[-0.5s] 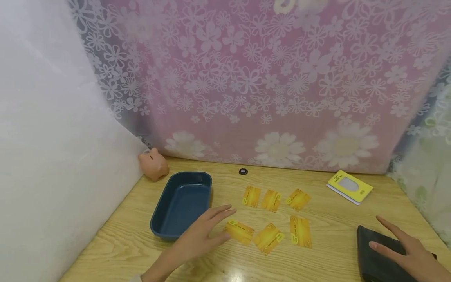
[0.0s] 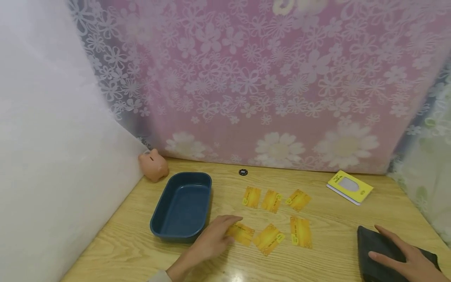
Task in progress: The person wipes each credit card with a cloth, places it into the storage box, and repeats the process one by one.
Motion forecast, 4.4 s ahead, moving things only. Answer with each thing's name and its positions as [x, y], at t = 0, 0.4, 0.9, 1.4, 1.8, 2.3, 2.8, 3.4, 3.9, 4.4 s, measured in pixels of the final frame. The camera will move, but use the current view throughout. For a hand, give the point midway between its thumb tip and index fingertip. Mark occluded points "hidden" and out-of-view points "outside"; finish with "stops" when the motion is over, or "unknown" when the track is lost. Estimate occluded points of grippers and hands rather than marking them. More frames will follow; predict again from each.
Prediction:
dark gray cloth: [391, 257] [391, 257] [389, 256] [387, 254] [389, 258] [385, 254] [381, 246] [362, 234] [318, 225] [288, 219]
yellow credit card: [240, 233] [241, 233] [239, 233] [238, 229] [240, 229] [239, 227] [245, 218] [250, 206] [264, 203] [262, 199]
left hand: [244, 228] [241, 227] [240, 229] [238, 228] [239, 229] [240, 226] [247, 215] [248, 205] [261, 201] [268, 197]
right hand: [377, 234] [376, 240] [378, 243] [374, 245] [372, 247] [378, 250] [377, 235] [354, 217] [309, 206] [280, 202]

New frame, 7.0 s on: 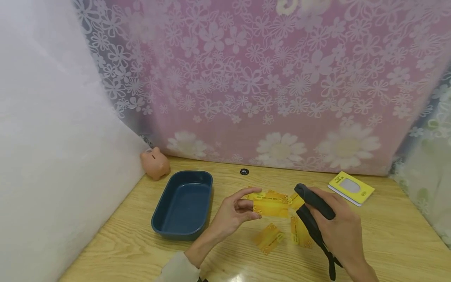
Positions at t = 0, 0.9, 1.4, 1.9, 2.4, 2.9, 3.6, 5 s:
dark gray cloth: [314, 213] [274, 223] [289, 220] [312, 220] [310, 219] [309, 219] [307, 220] [305, 219]
yellow credit card: [271, 204] [268, 200] [267, 207] [270, 207] [265, 202] [261, 198] [259, 201] [264, 198]
left hand: [264, 202] [266, 203] [264, 204] [264, 203] [260, 198] [254, 192] [253, 199] [257, 196]
right hand: [311, 197] [269, 211] [287, 207] [311, 205] [309, 205] [309, 204] [307, 205] [304, 205]

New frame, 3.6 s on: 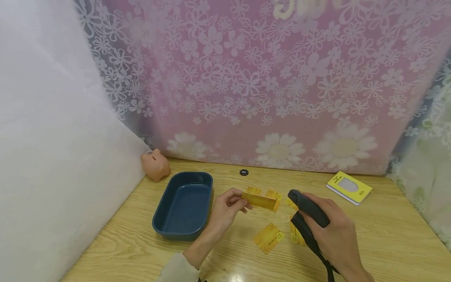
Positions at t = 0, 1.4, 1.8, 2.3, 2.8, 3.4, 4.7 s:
dark gray cloth: [306, 218] [303, 218] [295, 217] [274, 221] [276, 220] [301, 215] [292, 217]
yellow credit card: [259, 201] [264, 198] [265, 200] [269, 198] [269, 198] [268, 202] [269, 202]
left hand: [253, 198] [257, 196] [258, 197] [263, 199] stops
right hand: [306, 204] [303, 203] [294, 203] [271, 208] [274, 207] [299, 200] [290, 202]

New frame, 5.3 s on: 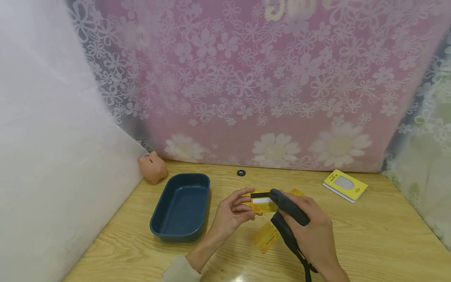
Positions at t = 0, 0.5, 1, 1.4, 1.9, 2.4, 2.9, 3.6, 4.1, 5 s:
dark gray cloth: [287, 217] [272, 221] [280, 219] [295, 214] [294, 213] [299, 210] [304, 209] [312, 210] stops
yellow credit card: [266, 201] [269, 199] [264, 206] [267, 205] [265, 203] [247, 195] [221, 189] [195, 188] [195, 196] [194, 200]
left hand: [260, 200] [262, 203] [261, 204] [260, 204] [257, 201] [239, 192] [214, 185] [189, 185] [190, 192] [193, 188]
right hand: [286, 202] [270, 209] [278, 205] [294, 199] [293, 197] [298, 196] [304, 195] [312, 196] stops

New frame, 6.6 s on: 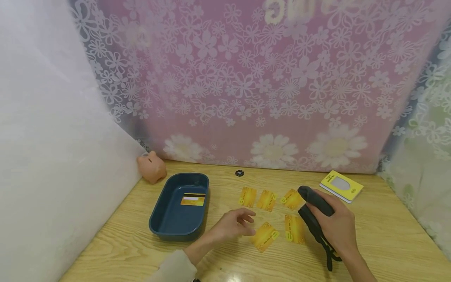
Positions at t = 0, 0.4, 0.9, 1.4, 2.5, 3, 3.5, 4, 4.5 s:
dark gray cloth: [314, 211] [315, 210] [318, 210] [317, 210] [316, 210] [313, 210] [307, 212] [284, 217] [273, 221]
yellow credit card: [265, 237] [265, 236] [264, 233] [263, 232] [266, 234] [267, 223] [268, 207] [265, 205] [271, 199]
left hand: [260, 222] [267, 230] [262, 227] [263, 230] [265, 230] [263, 217] [262, 206] [264, 203] [268, 202]
right hand: [314, 197] [315, 195] [318, 194] [317, 195] [316, 195] [314, 195] [306, 196] [282, 203] [269, 208]

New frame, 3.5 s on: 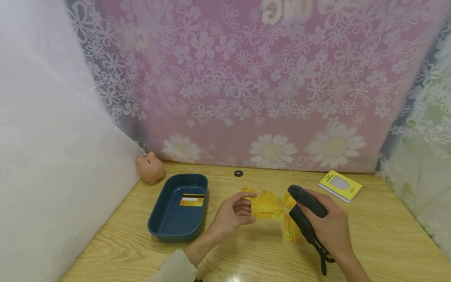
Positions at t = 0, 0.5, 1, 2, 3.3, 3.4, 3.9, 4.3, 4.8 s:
dark gray cloth: [305, 211] [283, 218] [271, 221] [298, 214] [279, 219] [283, 217] [299, 212] [286, 216] [267, 224]
right hand: [305, 196] [280, 203] [267, 209] [296, 199] [278, 206] [281, 204] [298, 197] [285, 202] [264, 213]

